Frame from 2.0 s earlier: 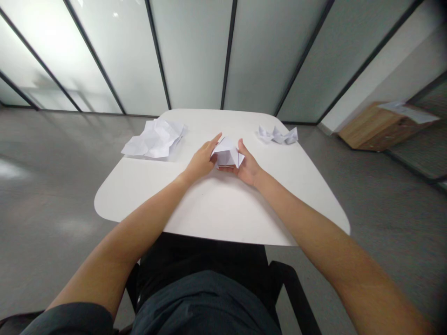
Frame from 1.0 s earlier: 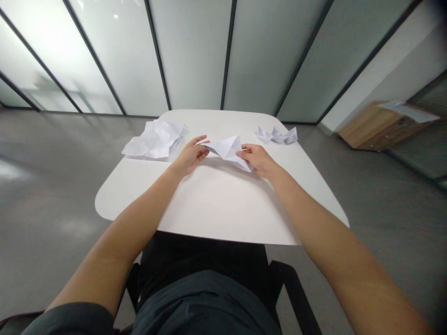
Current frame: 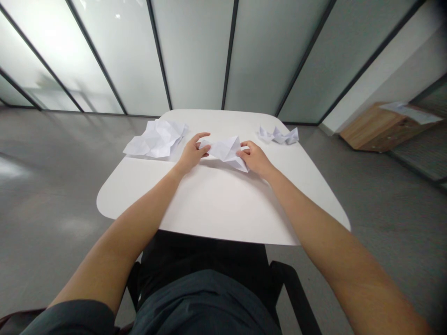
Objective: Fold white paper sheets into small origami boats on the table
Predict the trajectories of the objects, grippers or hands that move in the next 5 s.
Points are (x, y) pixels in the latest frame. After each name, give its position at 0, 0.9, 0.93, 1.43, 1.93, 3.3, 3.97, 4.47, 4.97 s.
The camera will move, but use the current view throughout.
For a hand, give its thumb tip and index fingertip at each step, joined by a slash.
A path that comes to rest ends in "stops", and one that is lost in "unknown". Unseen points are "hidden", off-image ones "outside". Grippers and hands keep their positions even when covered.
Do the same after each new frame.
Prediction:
white paper sheet with origami creases: (226, 152) (224, 154) (226, 154) (228, 158) (228, 158) (224, 145) (227, 151) (165, 118) (155, 134)
left hand: (212, 148)/(210, 136) (208, 133)/(220, 141) (210, 134)/(221, 141) (232, 157)/(224, 154) (232, 149)/(226, 154) (196, 130)/(196, 137) (205, 147)/(203, 145) (157, 128)/(150, 122) (136, 136)/(118, 131)
right hand: (236, 153)/(238, 149) (226, 160)/(229, 161) (226, 159)/(229, 159) (226, 146)/(229, 153) (231, 141)/(225, 153) (256, 132)/(257, 142) (263, 138)/(262, 144) (261, 139)/(259, 144) (256, 143)/(255, 147)

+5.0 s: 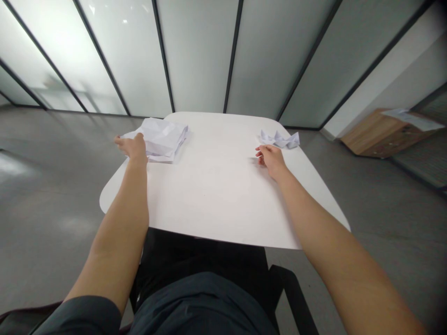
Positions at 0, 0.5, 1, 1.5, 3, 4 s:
white origami boat paper: (267, 139) (267, 139) (267, 139) (267, 140) (232, 152) (220, 164)
left hand: (140, 137)/(123, 132) (175, 146)/(171, 137) (180, 150)/(177, 140) (198, 153)/(200, 149) (210, 163)/(212, 157) (215, 168)/(218, 161)
right hand: (258, 146)/(257, 151) (265, 149)/(262, 151) (272, 150)/(272, 147) (264, 152)/(268, 147) (242, 155)/(239, 154) (225, 164)/(224, 160)

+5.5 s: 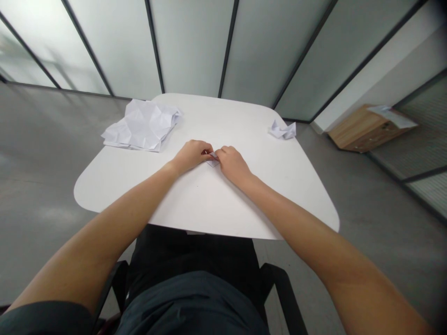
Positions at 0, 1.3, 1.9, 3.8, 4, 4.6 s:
white origami boat paper: (214, 158) (220, 146) stops
left hand: (213, 158)/(211, 156) (218, 150)/(216, 134) (218, 146)/(217, 133) (215, 145)/(222, 137) (214, 144)/(220, 139) (218, 144)/(218, 138)
right hand: (221, 157)/(215, 158) (222, 147)/(223, 149) (223, 144)/(230, 140) (224, 143)/(221, 133) (219, 145)/(218, 134) (221, 150)/(221, 138)

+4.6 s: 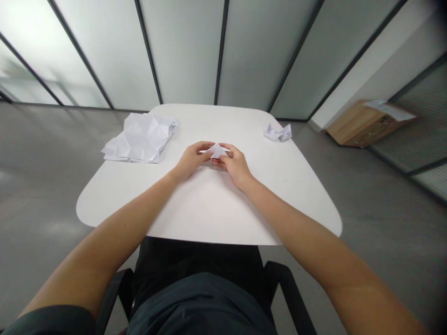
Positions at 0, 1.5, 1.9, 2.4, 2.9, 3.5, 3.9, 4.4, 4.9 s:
left hand: (215, 151)/(215, 146) (210, 148)/(207, 147) (211, 150)/(207, 148) (213, 155)/(214, 138) (204, 152)/(210, 143) (217, 158)/(217, 141) (215, 150)/(215, 153) (216, 156)/(216, 142) (210, 154)/(212, 153)
right hand: (219, 156)/(218, 145) (214, 156)/(214, 155) (214, 153)/(216, 155) (223, 145)/(221, 147) (221, 141)/(209, 153) (227, 144)/(219, 147) (233, 143)/(226, 144) (231, 138)/(224, 146) (227, 148)/(229, 144)

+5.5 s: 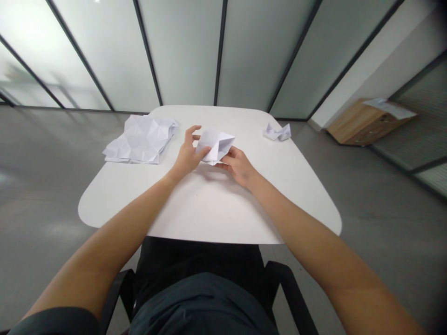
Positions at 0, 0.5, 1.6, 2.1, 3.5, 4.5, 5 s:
left hand: (208, 148)/(201, 128) (208, 153)/(217, 148) (215, 152)/(214, 150) (207, 149)/(210, 146) (200, 136)/(198, 134) (212, 153)/(215, 147) (209, 147)/(203, 135)
right hand: (216, 158)/(216, 148) (216, 150)/(218, 146) (218, 150)/(219, 149) (226, 156)/(226, 152) (230, 140)/(233, 142) (235, 137)/(236, 143) (241, 132)/(243, 138)

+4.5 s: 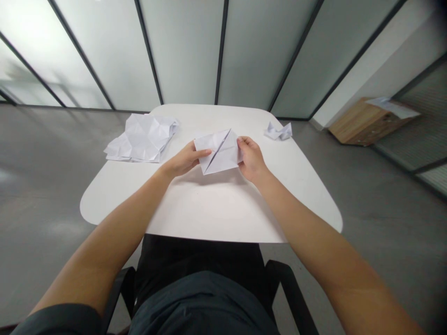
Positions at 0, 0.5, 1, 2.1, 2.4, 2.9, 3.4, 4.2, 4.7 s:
white origami boat paper: (218, 152) (221, 146) (215, 146) (218, 136) (218, 140) (222, 141) (216, 144) (202, 158) hidden
left hand: (213, 152)/(215, 146) (210, 146)/(203, 134) (201, 136)/(191, 129) (192, 125)/(187, 122) (187, 124)/(189, 124) (194, 130)/(193, 133) (185, 133)/(185, 136) (188, 144)/(186, 141) unknown
right hand: (236, 135)/(237, 142) (241, 131)/(244, 137) (245, 130)/(234, 139) (253, 127)/(250, 139) (251, 127)/(251, 139) (252, 127)/(253, 140) (250, 133)/(252, 144) (247, 145)/(246, 146) (246, 148)/(244, 147)

